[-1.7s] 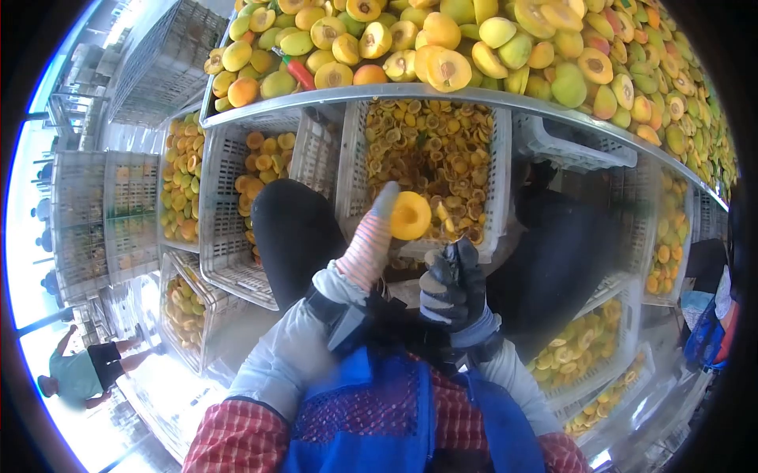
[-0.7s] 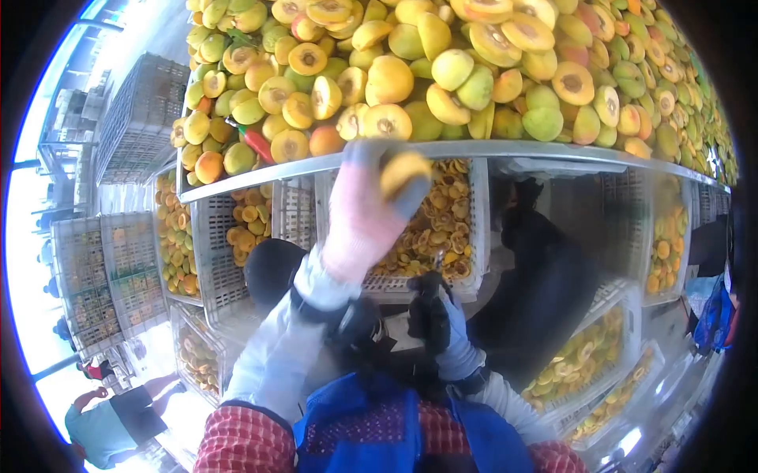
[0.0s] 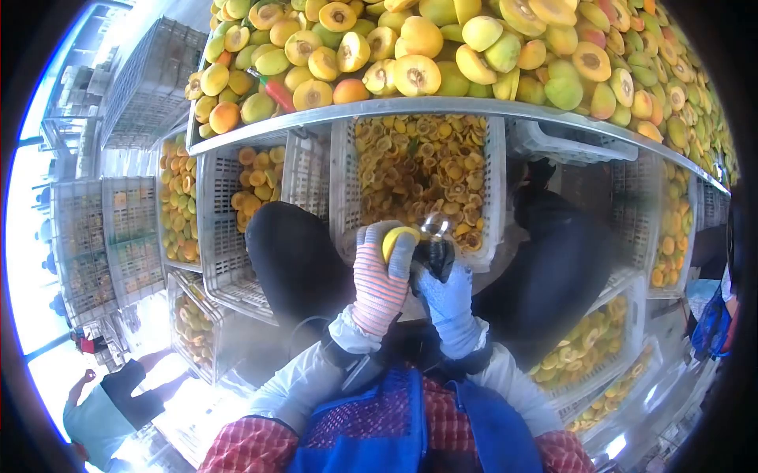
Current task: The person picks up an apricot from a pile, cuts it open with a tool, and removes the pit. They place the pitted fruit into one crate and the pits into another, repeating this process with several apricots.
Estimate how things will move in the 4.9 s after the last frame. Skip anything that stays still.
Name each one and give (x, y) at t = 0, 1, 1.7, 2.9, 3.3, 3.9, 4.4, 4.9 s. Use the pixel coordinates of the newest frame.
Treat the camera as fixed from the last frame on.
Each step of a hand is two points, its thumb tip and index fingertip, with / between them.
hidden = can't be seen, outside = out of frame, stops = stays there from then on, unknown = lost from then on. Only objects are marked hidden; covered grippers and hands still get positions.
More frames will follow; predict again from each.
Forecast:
metal pitting tool with green handle: (435, 229) (436, 252) (405, 264) (397, 292) (399, 284) (404, 281) (428, 250) (426, 231)
yellow apricot half: (400, 242) (398, 240) (400, 248) (396, 260) (400, 259) (405, 251) (318, 253) hidden
left hand: (411, 242)/(399, 230) (393, 235)/(404, 228) (381, 238)/(394, 229) (407, 253)/(411, 246) (388, 241)/(411, 247) (391, 223)/(417, 244) (290, 242)/(306, 233) (325, 87)/(295, 86)
right hand: (410, 265)/(419, 250) (409, 281)/(420, 260) (401, 290)/(410, 260) (411, 281)/(397, 321) (411, 275)/(405, 311) (419, 270)/(413, 307) (437, 251)/(423, 273) (432, 237)/(410, 256)

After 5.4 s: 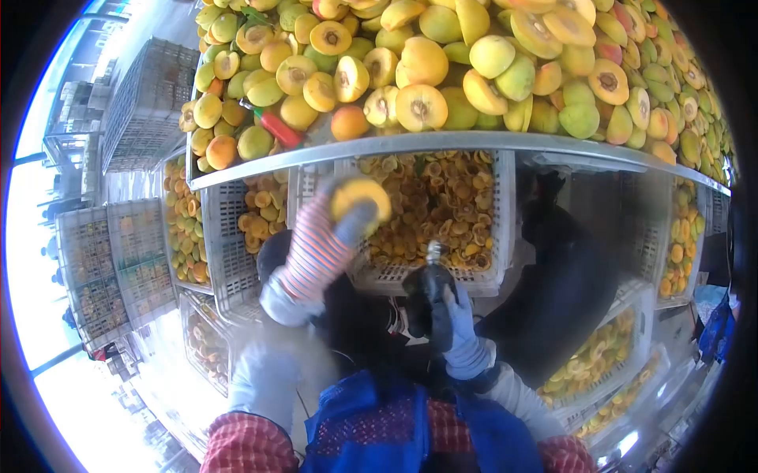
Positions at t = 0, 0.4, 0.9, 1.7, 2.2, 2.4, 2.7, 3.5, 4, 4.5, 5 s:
metal pitting tool with green handle: (434, 257) (404, 283) (409, 292) (403, 307) (405, 337) (430, 322) (416, 302) (443, 261) (410, 283) (420, 309) (429, 298)
yellow apricot half: (360, 202) (398, 266) (402, 278) (398, 307) (410, 311) (400, 309) (241, 242) hidden hidden hidden hidden
red-orange apricot half: (348, 122) (348, 122) (348, 122) (348, 122) (348, 122) (348, 122) (348, 122) (381, 189) (407, 275) (424, 291) (336, 277)
left hand: (367, 208)/(362, 179) (381, 266)/(391, 248) (387, 279)/(401, 264) (403, 288)/(413, 291) (392, 289)/(426, 297) (367, 286)/(403, 292) (232, 246)/(213, 245) (386, 205)/(390, 170) (393, 277)/(404, 254) (415, 278)/(431, 275) (301, 267)/(324, 257)
right hand: (440, 280)/(421, 272) (398, 316)/(414, 280) (409, 320)/(410, 301) (410, 328)/(398, 314) (421, 329)/(405, 368) (441, 312)/(424, 351) (429, 293)/(411, 328) (456, 281)/(429, 277) (403, 320)/(404, 300) (431, 330)/(409, 341) (451, 295)/(440, 332)

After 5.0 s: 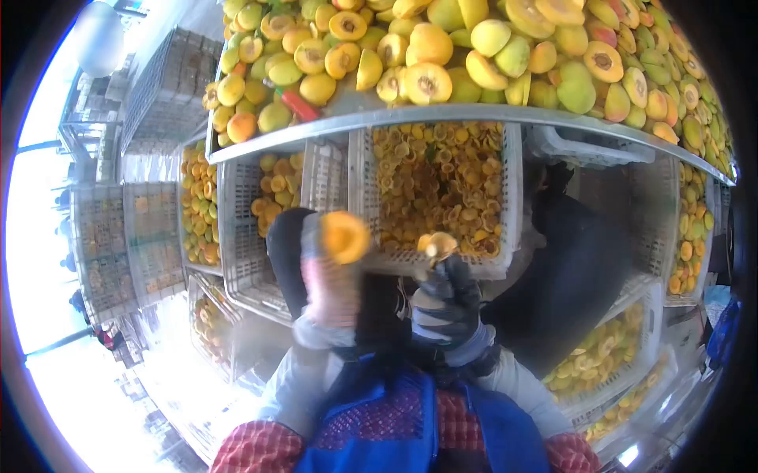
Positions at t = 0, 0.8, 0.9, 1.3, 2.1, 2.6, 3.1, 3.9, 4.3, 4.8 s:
metal pitting tool with green handle: (434, 257) (441, 204) (443, 199) (421, 229) (411, 263) (416, 281) (425, 244) (423, 231) (423, 250) (418, 273)
yellow apricot half: (368, 69) (420, 179) (407, 201) (387, 234) (402, 252) (420, 262) hidden hidden hidden hidden
yellow apricot half: (426, 84) (426, 84) (426, 84) (426, 84) (426, 84) (426, 84) (426, 84) (425, 214) (424, 234) (426, 257)
left hand: (310, 220)/(333, 215) (402, 206)/(417, 164) (393, 227)/(409, 187) (368, 220)/(384, 214) (400, 238)/(410, 234) (410, 240)/(433, 244) (261, 202)/(239, 190) (409, 199)/(410, 197) (408, 219)/(419, 211) (423, 240)/(432, 241)
right hand: (455, 256)/(444, 290) (455, 226)/(424, 237) (449, 227)/(429, 233) (414, 260)/(414, 245) (410, 285)/(407, 278) (425, 276)/(418, 317) (431, 254)/(408, 271) (420, 268)/(425, 238) (415, 288)/(419, 264) (421, 297)/(414, 287)

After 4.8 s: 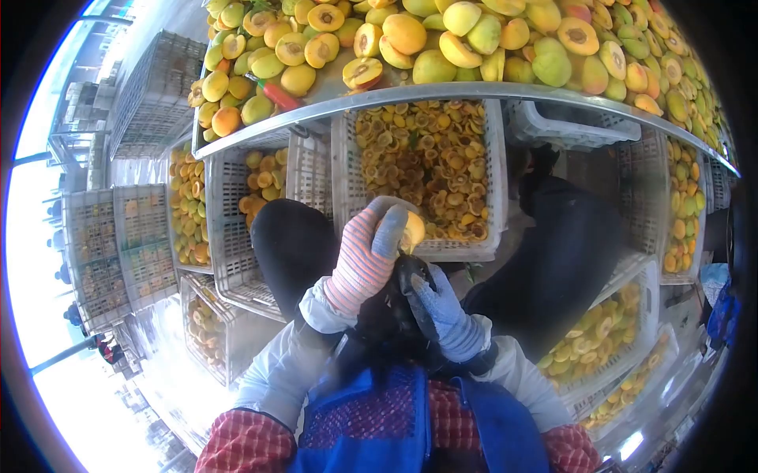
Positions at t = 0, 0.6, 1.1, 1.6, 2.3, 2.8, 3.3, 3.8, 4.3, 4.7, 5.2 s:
metal pitting tool with green handle: (402, 251) (400, 251) (401, 257) (398, 271) (407, 264) (390, 274) (415, 238) (428, 223) (437, 202) (405, 222) (397, 238)
yellow apricot half: (406, 231) (393, 230) (399, 234) (398, 243) (404, 244) (396, 254) (323, 223) (250, 208) hidden hidden hidden
yellow apricot half: (362, 72) (362, 72) (362, 72) (362, 72) (362, 72) (362, 72) (362, 72) (362, 72) (373, 61) (394, 205) (395, 224)
left hand: (401, 212)/(412, 215) (396, 220)/(407, 214) (400, 222)/(409, 225) (404, 237)/(411, 226) (402, 220)/(423, 232) (388, 230)/(413, 241) (295, 215)/(320, 196) (242, 198)/(243, 192) (388, 64)/(365, 53) (384, 184)/(395, 190) (375, 206)/(395, 206)
right hand: (405, 275)/(398, 266) (408, 268)/(398, 265) (411, 270)/(394, 285) (413, 261)/(405, 299) (420, 259)/(416, 294) (401, 268)/(394, 304) (428, 241)/(411, 274) (429, 233)/(410, 252) (437, 212)/(418, 224) (413, 252)/(408, 231) (399, 264)/(402, 250)

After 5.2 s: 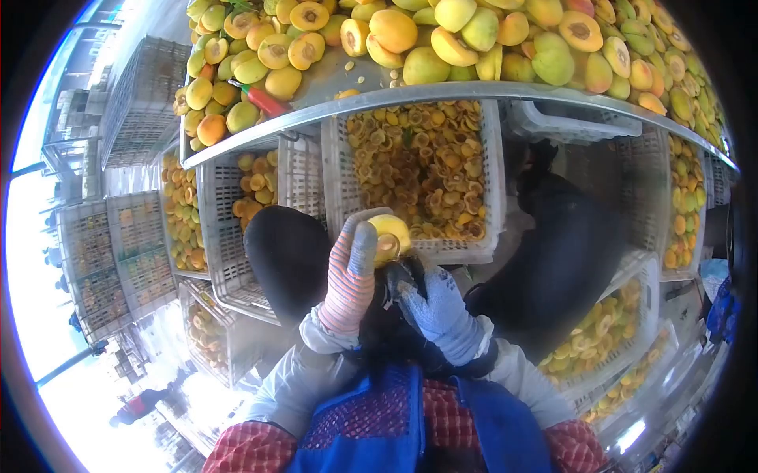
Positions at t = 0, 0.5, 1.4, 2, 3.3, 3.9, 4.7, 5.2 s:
metal pitting tool with green handle: (390, 252) (394, 259) (395, 265) (411, 266) (381, 232) (388, 259) (387, 275) (390, 284)
yellow apricot half: (387, 239) (393, 245) (392, 248) (354, 262) hidden hidden hidden hidden
yellow apricot half: (276, 51) (276, 51) (276, 51) (276, 51) (375, 214) (387, 246) (387, 255) (393, 260)
left hand: (365, 223)/(388, 219) (383, 227)/(395, 227) (403, 232)/(410, 228) (330, 245)/(364, 244) (350, 187)/(378, 196) (381, 216)/(396, 226) (383, 229)/(400, 241) (378, 235)/(407, 244)
right hand: (392, 279)/(396, 264) (393, 292)/(397, 268) (408, 282)/(385, 280) (430, 263)/(418, 309) (394, 257)/(380, 246) (387, 290)/(382, 279) (396, 272)/(395, 311) (407, 279)/(403, 321)

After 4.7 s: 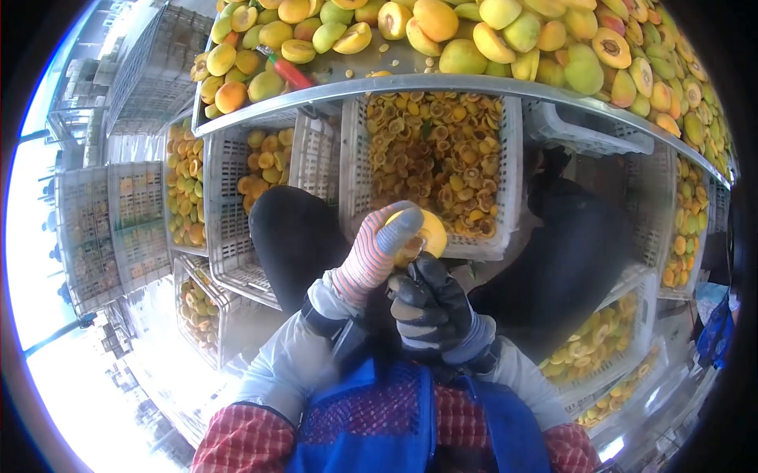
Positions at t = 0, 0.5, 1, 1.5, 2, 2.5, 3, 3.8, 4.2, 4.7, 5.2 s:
metal pitting tool with green handle: (413, 258) (417, 267) (428, 241) (432, 209) (436, 209) (440, 203) (451, 190) (414, 219) (401, 240) (411, 246) (413, 259)
yellow apricot half: (418, 236) (423, 243) (238, 210) hidden hidden hidden hidden hidden hidden hidden hidden
green-yellow apricot half: (265, 86) (265, 86) (265, 86) (269, 76) (247, 87) (260, 73) (260, 77) (260, 83) stops
yellow apricot half: (298, 51) (298, 51) (298, 51) (298, 51) (298, 51) (298, 51) (322, 50) (388, 245) (399, 229) (414, 226) (409, 238)
left hand: (417, 209)/(427, 225) (410, 215)/(434, 229) (236, 207)/(237, 194) (289, 86)/(256, 79) (224, 75)/(241, 74) (276, 71)/(247, 70) (338, 43)/(317, 32) (411, 233)/(406, 225) (380, 210)/(398, 210) (418, 208)/(426, 207) (417, 225)/(421, 217)
right hand: (422, 256)/(420, 296) (436, 263)/(429, 306) (439, 239)/(422, 272) (436, 216)/(414, 245) (437, 218)/(418, 243) (443, 214)/(422, 238) (452, 197)/(432, 221) (413, 257)/(419, 220) (400, 274)/(414, 247) (415, 268)/(408, 248) (425, 260)/(410, 298)

